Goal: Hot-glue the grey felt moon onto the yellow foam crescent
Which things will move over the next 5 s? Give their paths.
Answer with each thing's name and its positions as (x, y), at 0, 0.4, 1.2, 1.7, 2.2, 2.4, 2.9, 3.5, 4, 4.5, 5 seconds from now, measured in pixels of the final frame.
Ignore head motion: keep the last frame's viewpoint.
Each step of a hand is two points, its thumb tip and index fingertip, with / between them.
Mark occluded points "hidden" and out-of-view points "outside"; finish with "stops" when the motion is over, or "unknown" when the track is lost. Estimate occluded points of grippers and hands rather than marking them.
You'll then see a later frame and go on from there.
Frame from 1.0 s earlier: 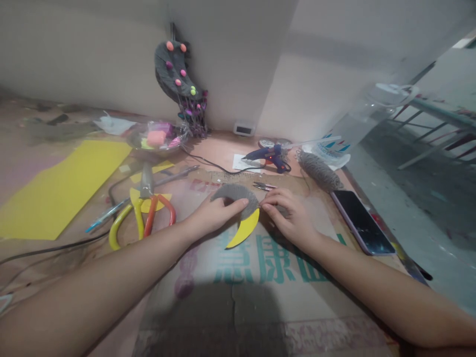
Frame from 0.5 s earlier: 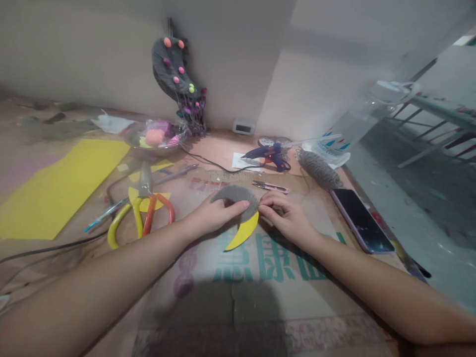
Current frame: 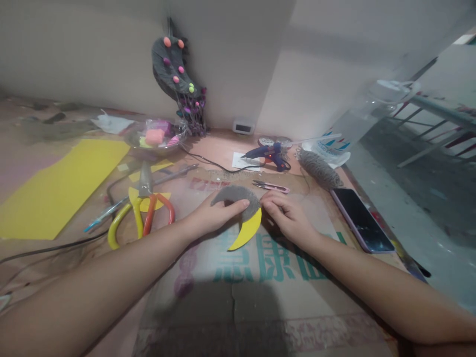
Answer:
grey and yellow crescent moon: (251, 203) (249, 202) (248, 199) (250, 203) (249, 198) (248, 193) (252, 197) (247, 191) (245, 189) (249, 190) (250, 193)
left hand: (250, 202)/(250, 208) (248, 199)/(248, 207) (245, 196)/(247, 203) (249, 201)/(249, 206) (247, 197)/(244, 210) (245, 192)/(242, 207) (249, 197)/(248, 204) (242, 189)/(233, 205) (240, 187)/(231, 202) (244, 189)/(232, 204) (245, 193)/(242, 196)
right hand: (266, 202)/(260, 212) (292, 184)/(284, 184) (261, 206)/(262, 190) (262, 203)/(261, 205) (274, 195)/(269, 191) (266, 201)/(265, 207) (257, 208)/(255, 209) (262, 198)/(256, 207) (258, 203)/(257, 208) stops

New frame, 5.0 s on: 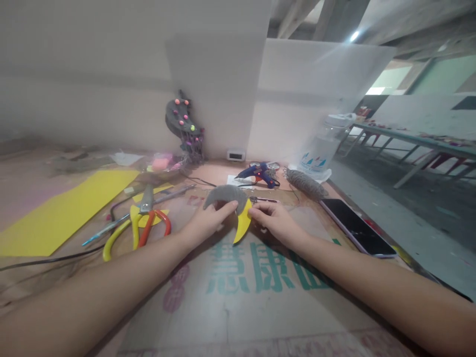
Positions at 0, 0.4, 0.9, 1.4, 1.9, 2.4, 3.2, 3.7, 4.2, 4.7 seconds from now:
grey and yellow crescent moon: (242, 201) (243, 205) (245, 204) (238, 197) (237, 197) (244, 202) (245, 204) (231, 191) (235, 195) (237, 196)
left hand: (237, 201)/(235, 208) (241, 206)/(241, 207) (242, 206)/(237, 217) (236, 197)/(228, 214) (235, 198)/(227, 214) (242, 206)/(232, 220) (243, 208)/(235, 220) (229, 192)/(225, 207) (234, 196)/(227, 213) (235, 197)/(227, 214)
right hand: (247, 209)/(249, 218) (247, 209)/(249, 216) (247, 209)/(253, 219) (259, 199)/(252, 207) (255, 201)/(257, 211) (252, 206)/(255, 216) (258, 199)/(258, 215) (256, 200)/(252, 211) (254, 205)/(253, 207) (254, 204)/(255, 215)

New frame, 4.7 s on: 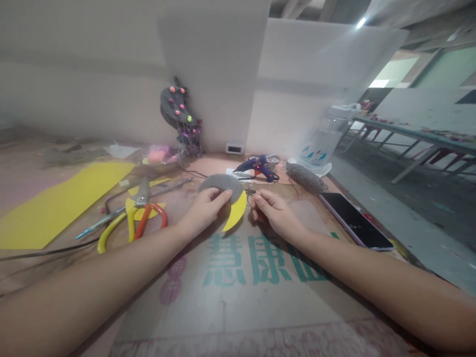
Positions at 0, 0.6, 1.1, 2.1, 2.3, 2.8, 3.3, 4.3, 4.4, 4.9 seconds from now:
grey and yellow crescent moon: (235, 189) (237, 191) (236, 192) (238, 192) (238, 193) (241, 197) (242, 196) (242, 197) (241, 195) (230, 186)
left hand: (233, 190)/(224, 207) (234, 191)/(224, 208) (234, 193)/(224, 209) (236, 194)/(226, 211) (236, 194)/(227, 210) (241, 199)/(231, 214) (240, 199)/(230, 214) (240, 200)/(233, 212) (239, 198)/(231, 212) (228, 187)/(224, 201)
right hand: (252, 197)/(254, 208) (251, 206)/(250, 201) (255, 205)/(254, 204) (250, 201)/(249, 205) (248, 203)/(251, 202) (246, 205)/(248, 210) (246, 204)/(249, 211) (250, 197)/(257, 214) (252, 196)/(254, 213) (250, 201)/(245, 204)

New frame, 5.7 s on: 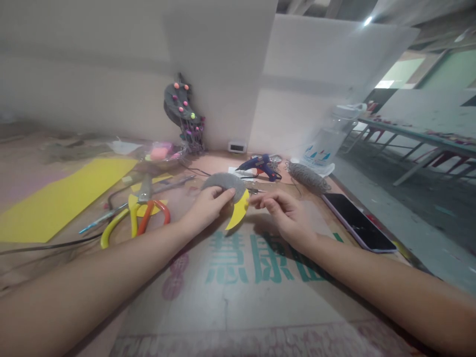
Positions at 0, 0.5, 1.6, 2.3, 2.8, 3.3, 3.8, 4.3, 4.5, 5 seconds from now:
grey and yellow crescent moon: (238, 189) (238, 189) (243, 193) (244, 195) (244, 196) (245, 195) (245, 195) (243, 192) (243, 192) (246, 196)
small thread snips: (256, 191) (256, 191) (262, 201) (263, 200) (262, 199) (264, 200) (264, 199) (268, 196) (274, 186) (267, 198)
left hand: (236, 189)/(228, 204) (236, 190)/(228, 205) (239, 195)/(229, 210) (241, 196)/(231, 211) (242, 197)/(232, 212) (242, 197)/(234, 211) (241, 196)/(233, 211) (240, 193)/(232, 209) (240, 194)/(232, 209) (244, 199)/(234, 214)
right hand: (265, 199)/(262, 210) (269, 186)/(267, 189) (265, 206)/(255, 195) (265, 204)/(260, 198) (265, 203)/(259, 199) (264, 203)/(259, 198) (266, 202)/(261, 195) (273, 198)/(266, 195) (278, 187)/(273, 186) (262, 201)/(257, 197)

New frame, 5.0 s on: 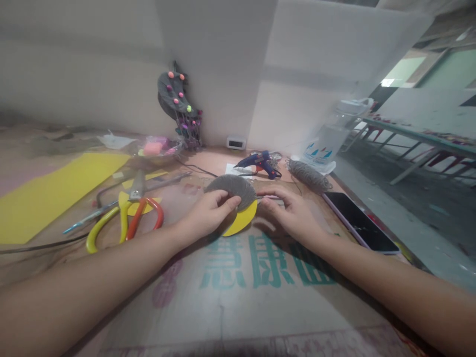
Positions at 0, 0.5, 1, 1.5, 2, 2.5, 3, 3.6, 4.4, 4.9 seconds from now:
grey and yellow crescent moon: (245, 194) (248, 200) (240, 189) (240, 188) (240, 189) (241, 190) (247, 192) (242, 200) (232, 183) (236, 191)
left hand: (242, 198)/(231, 214) (245, 204)/(233, 218) (238, 192)/(228, 209) (237, 191)/(228, 209) (237, 191)/(228, 209) (237, 191)/(228, 208) (242, 197)/(235, 212) (243, 199)/(245, 201) (227, 179)/(223, 193) (234, 186)/(235, 191)
right hand: (261, 200)/(256, 196) (261, 202)/(258, 206) (279, 186)/(273, 177) (270, 193)/(270, 201) (269, 198)/(268, 197) (267, 204)/(261, 207) (259, 209)/(256, 214) (260, 210)/(253, 211) (282, 196)/(273, 200) (274, 177)/(272, 163)

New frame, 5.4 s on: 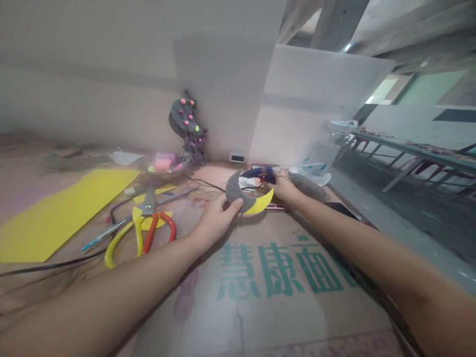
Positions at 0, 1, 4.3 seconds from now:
blue hot glue gun: (262, 175) (285, 215) (284, 212)
left hand: (244, 199)/(241, 207) (238, 197)/(231, 209) (238, 196)/(233, 207)
right hand: (262, 182)/(262, 176) (275, 222)/(272, 224) (276, 218)/(278, 220)

